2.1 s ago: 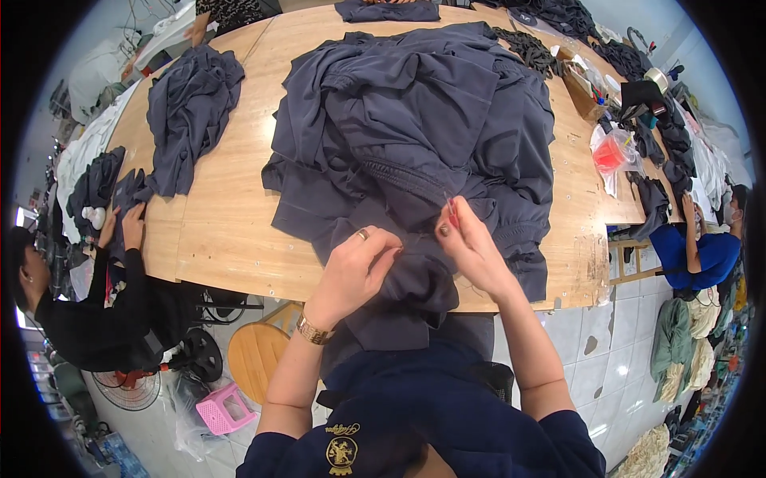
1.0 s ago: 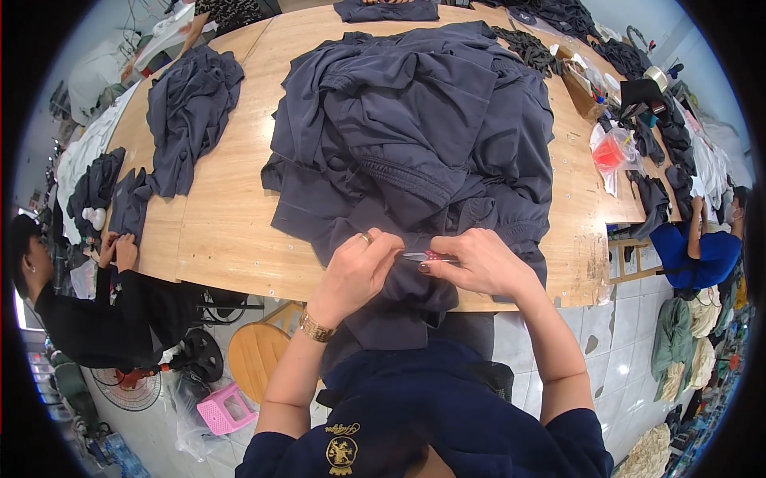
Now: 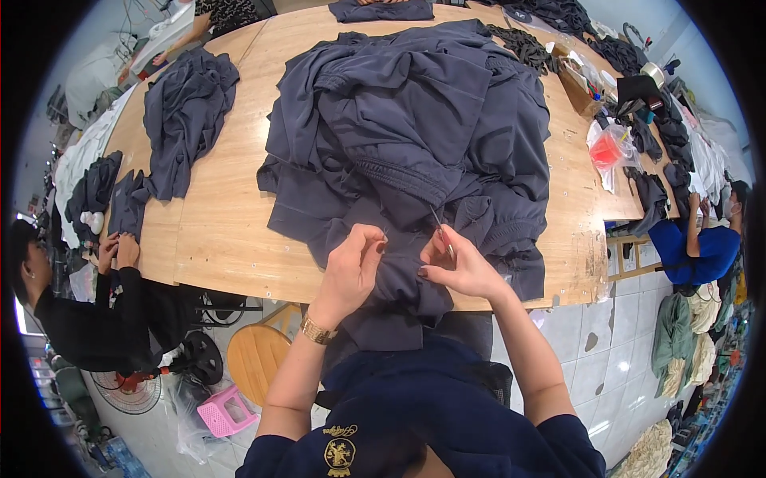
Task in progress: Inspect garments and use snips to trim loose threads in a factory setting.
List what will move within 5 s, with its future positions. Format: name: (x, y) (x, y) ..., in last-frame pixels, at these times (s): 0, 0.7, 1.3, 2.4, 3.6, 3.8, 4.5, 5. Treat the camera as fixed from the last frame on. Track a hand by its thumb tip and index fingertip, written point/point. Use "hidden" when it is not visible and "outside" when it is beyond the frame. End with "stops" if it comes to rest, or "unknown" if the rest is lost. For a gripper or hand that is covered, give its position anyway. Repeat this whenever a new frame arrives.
red-handled thread snips: (442, 231) (439, 231) (436, 231) (440, 233) (446, 224) (444, 222) (424, 261) (422, 261)
left hand: (380, 246)/(378, 239) (399, 250)/(400, 247) (389, 248)/(385, 224) (393, 237)/(397, 231) (402, 252)/(404, 246) (395, 261)/(396, 255) (395, 257)/(393, 249) (395, 256)/(393, 248)
right hand: (422, 274)/(442, 254) (421, 258)/(434, 245) (414, 254)/(427, 244) (425, 253)/(437, 240) (429, 244)/(440, 234) (427, 243)/(440, 235) (425, 271)/(442, 262) (424, 270)/(439, 263)

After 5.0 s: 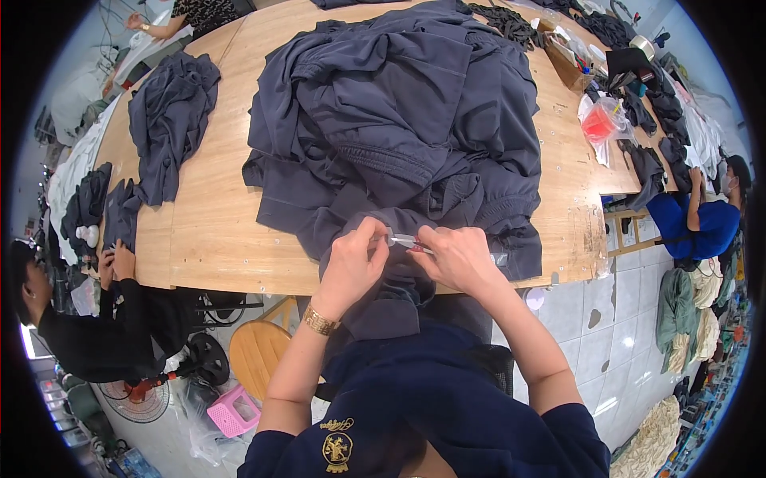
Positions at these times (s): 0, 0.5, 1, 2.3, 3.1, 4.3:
red-handled thread snips: (413, 244) (413, 242) (417, 234) (415, 201) (415, 204) (449, 225)
dark gray shorts: (388, 275) (388, 275) (384, 273) (378, 269) (376, 271) (368, 264)
left hand: (384, 241)/(382, 233) (383, 240)/(380, 233) (365, 227)/(364, 222) (373, 218)/(369, 208) (378, 233)/(373, 226) (336, 289)/(325, 303)
right hand: (415, 254)/(431, 245) (416, 252)/(431, 244) (416, 245)/(434, 238) (410, 213)/(432, 217) (400, 211)/(398, 205) (424, 236)/(439, 227)

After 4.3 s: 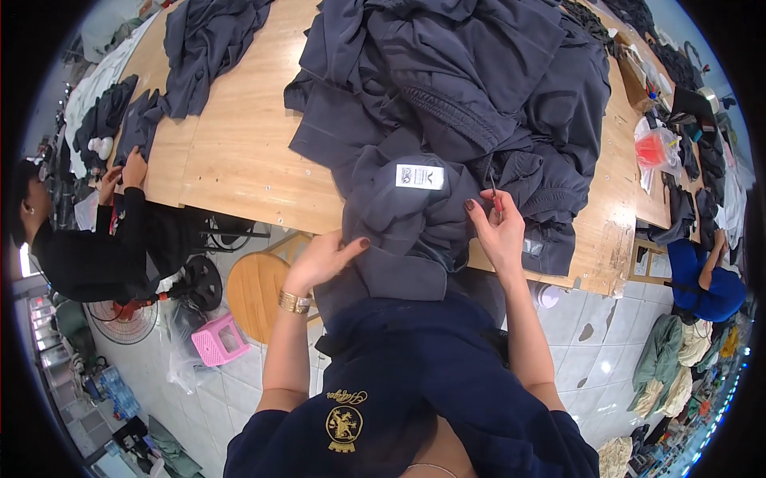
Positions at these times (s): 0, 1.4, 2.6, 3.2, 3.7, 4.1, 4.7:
red-handled thread snips: (497, 200) (476, 148) (485, 94) (467, 124) (522, 87) (563, 64) hidden
dark gray shorts: (402, 217) (375, 175) (421, 205) (397, 209) (400, 186) (366, 114) (504, 88)
left hand: (362, 236)/(345, 249) (338, 185)/(345, 182) (401, 163)/(395, 137) (374, 121)/(398, 128) (363, 53)/(348, 94) outside/(151, 5) (454, 38)/(421, 17)
right hand: (470, 203)/(485, 198) (448, 160)/(442, 152) (463, 96)/(455, 113) (435, 133)/(431, 115) (479, 107)/(472, 107) (537, 77)/(534, 101) outside

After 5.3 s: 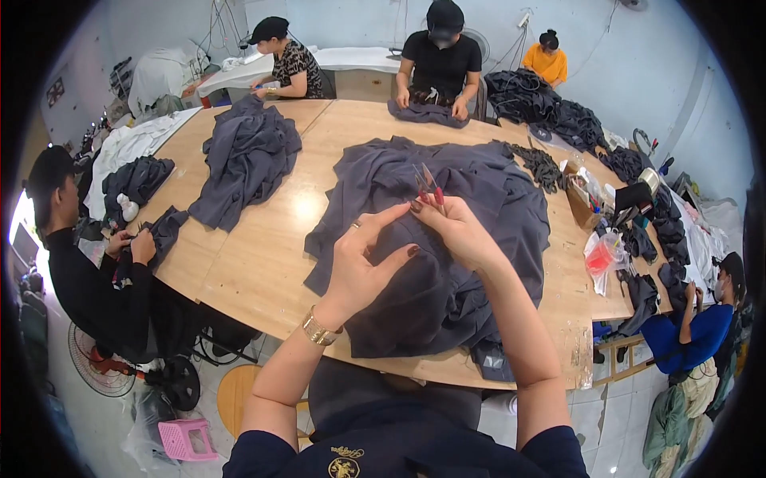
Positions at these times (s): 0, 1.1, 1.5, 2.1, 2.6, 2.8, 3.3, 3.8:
red-handled thread snips: (431, 190) (415, 274) (415, 275) (468, 242) (479, 243) (473, 247) (461, 263) (439, 293)
dark gray shorts: (409, 287) (396, 306) (396, 306) (400, 301) (405, 301) (410, 303) stops
left hand: (411, 253)/(403, 209) (391, 270)/(385, 255) (395, 271)/(388, 257) (373, 223)/(396, 239) (389, 275)/(380, 272) (387, 289)/(383, 295) (412, 281)/(413, 252) (409, 290)/(412, 259)
right hand: (415, 205)/(406, 214) (407, 283)/(428, 294) (408, 282)/(430, 292) (434, 258)/(455, 258) (446, 252)/(463, 254) (448, 254)/(464, 255) (427, 280)/(446, 279) (431, 300)/(445, 310)

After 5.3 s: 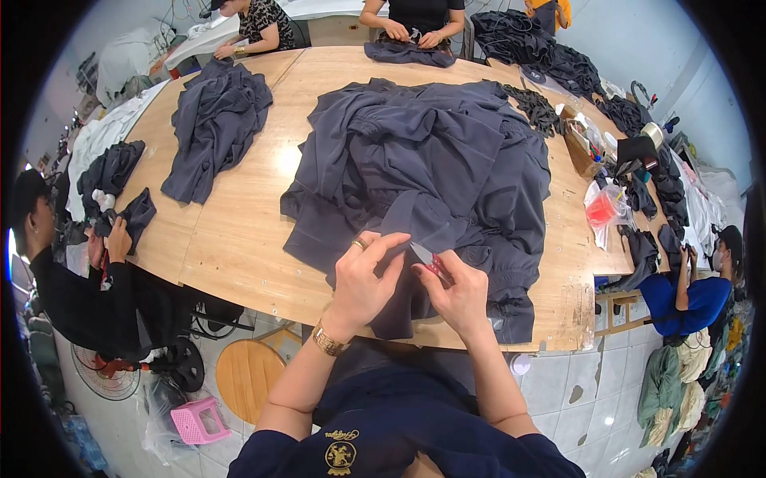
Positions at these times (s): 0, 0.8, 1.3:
red-handled thread snips: (433, 263) (482, 246) (479, 250)
dark gray shorts: (405, 263) (351, 274) (332, 278)
left hand: (399, 256)/(404, 236) (368, 273)/(343, 240) (285, 260)/(282, 255)
right hand: (415, 268)/(438, 273) (461, 252)/(471, 255) (455, 259)/(464, 259)

